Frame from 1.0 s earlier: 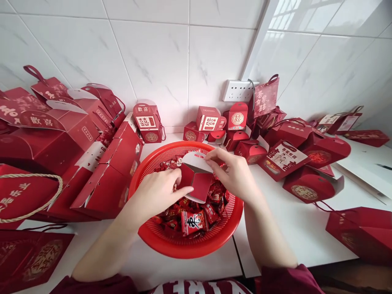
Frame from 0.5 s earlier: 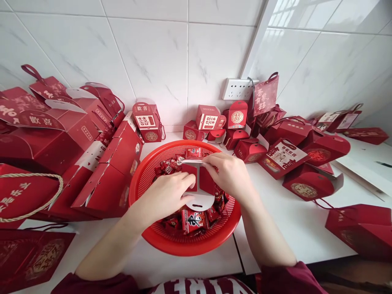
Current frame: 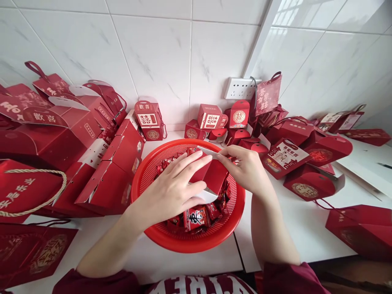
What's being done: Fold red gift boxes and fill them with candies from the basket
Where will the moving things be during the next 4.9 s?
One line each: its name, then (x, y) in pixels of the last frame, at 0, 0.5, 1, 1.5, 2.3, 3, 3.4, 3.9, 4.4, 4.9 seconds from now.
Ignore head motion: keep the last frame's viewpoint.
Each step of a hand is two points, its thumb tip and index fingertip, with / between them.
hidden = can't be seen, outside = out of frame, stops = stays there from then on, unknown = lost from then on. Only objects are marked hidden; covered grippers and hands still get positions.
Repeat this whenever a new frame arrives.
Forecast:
left hand: (203, 197)/(201, 189) (193, 180)/(193, 184) (180, 166)/(183, 171) (185, 169)/(187, 143) (178, 168)/(171, 175) (156, 157)/(154, 145) (160, 151)/(162, 152) (154, 145)/(156, 149) (148, 139)/(145, 146) (147, 136)/(148, 135)
right hand: (219, 156)/(218, 161) (208, 168)/(205, 166) (220, 165)/(213, 166) (212, 168)/(207, 173) (203, 188)/(197, 194) (213, 171)/(206, 169) (197, 214)/(201, 218) (199, 204)/(200, 209) (213, 192)/(220, 203) (195, 219)/(182, 214)

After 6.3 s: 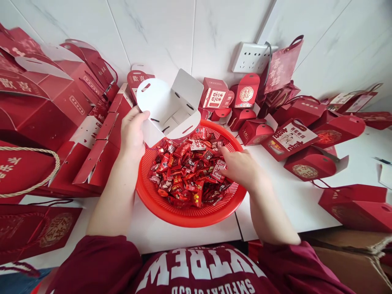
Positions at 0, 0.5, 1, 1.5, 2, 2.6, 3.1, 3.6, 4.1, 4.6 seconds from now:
red candy packet with white label: (219, 170) (211, 159) (214, 159) (209, 151) (210, 149) (208, 163) (214, 154) (221, 161) (189, 173) (181, 171)
left hand: (151, 113)/(152, 108) (175, 133)/(174, 121) (202, 152)/(206, 152) (196, 145)/(196, 152) (199, 153)/(195, 161) (198, 163)/(187, 172) (171, 134)/(172, 127) (160, 138)/(164, 128) (178, 194)/(198, 153) (174, 188)/(193, 147)
right hand: (224, 166)/(220, 154) (217, 150)/(219, 146) (226, 143)/(230, 147) (224, 138)/(227, 145) (227, 139)/(229, 144) (219, 153)/(218, 148) (220, 158)/(214, 152) (231, 165)/(225, 159) (197, 172)/(189, 173) (183, 160)/(176, 169)

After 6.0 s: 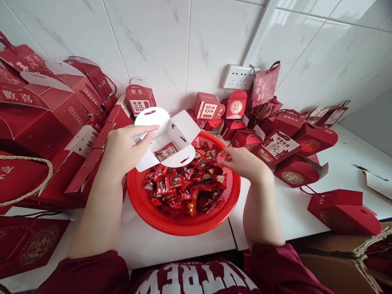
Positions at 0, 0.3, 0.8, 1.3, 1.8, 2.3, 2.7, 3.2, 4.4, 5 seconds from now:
dark red candy with gold print: hidden hidden hidden (214, 162) (213, 149) (197, 152) (187, 150) (188, 152) (187, 170) (179, 174)
left hand: (152, 135)/(157, 127) (154, 137)/(159, 131) (150, 136)/(153, 130) (157, 142)/(159, 138) (159, 138)/(159, 132) (180, 150)/(185, 148) (183, 150)/(183, 154) (182, 160)/(162, 173) (166, 171)/(183, 162) (164, 174)/(183, 162)

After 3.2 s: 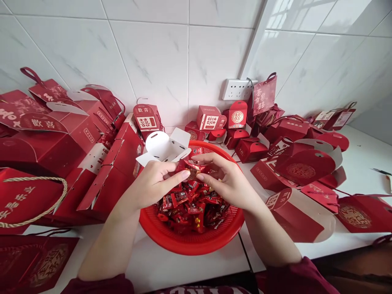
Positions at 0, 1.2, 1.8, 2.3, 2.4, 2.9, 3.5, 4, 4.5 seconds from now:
dark red candy with gold print: (193, 166) (195, 183) (178, 173) (167, 167) stops
left hand: (188, 174)/(169, 187) (173, 185)/(189, 176) (171, 188)/(189, 175) (170, 183)/(187, 174) (172, 177)/(185, 167) (165, 171)/(170, 138) (168, 206)/(183, 170) (174, 192)/(178, 175) unknown
right hand: (199, 178)/(192, 160) (214, 187)/(202, 180) (186, 184)/(182, 187) (208, 172)/(194, 171) (222, 162)/(216, 151) (220, 174)/(212, 151) (218, 190)/(201, 165) (219, 184)/(204, 164) (229, 165)/(221, 167)

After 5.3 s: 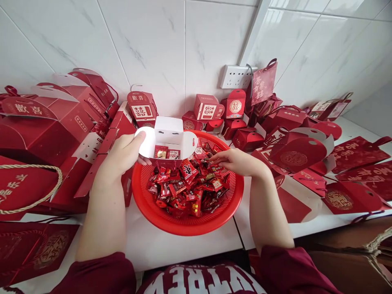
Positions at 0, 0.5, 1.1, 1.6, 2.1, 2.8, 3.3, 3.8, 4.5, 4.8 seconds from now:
small red wrapped candy: hidden (212, 166) (197, 159) hidden hidden (196, 172) hidden hidden hidden hidden
left hand: (147, 137)/(150, 150) (150, 138)/(152, 152) (161, 162)/(153, 171) (175, 171)/(180, 158) (174, 173)/(182, 154) (176, 176)/(185, 154) (185, 165)/(186, 157) (185, 162)/(186, 154) (191, 185)/(193, 160) (178, 171)/(183, 156)
right hand: (222, 165)/(208, 162) (218, 163)/(213, 162) (208, 155)/(203, 156) (193, 163)/(186, 168) unknown

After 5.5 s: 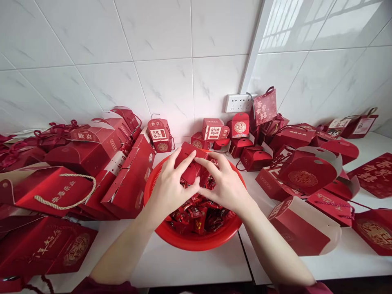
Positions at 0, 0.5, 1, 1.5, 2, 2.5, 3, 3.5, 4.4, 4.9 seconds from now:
red gift box with pale open flap: (303, 227) (303, 227) (303, 227) (303, 227) (303, 227) (303, 227) (303, 227) (303, 227) (298, 227) (210, 159)
left hand: (197, 178)/(195, 152) (151, 100)/(144, 92) (157, 107)/(150, 103) (164, 108)/(154, 106) (169, 122)/(153, 102) (181, 150)/(182, 146) unknown
right hand: (195, 187)/(195, 159) (217, 170)/(212, 152) (218, 166)/(211, 155) (216, 165)/(210, 156) (214, 167)/(209, 159) (212, 167)/(207, 161) (212, 167)/(208, 161) (206, 173)/(204, 167) (313, 210)/(319, 214) (234, 160)/(239, 166)

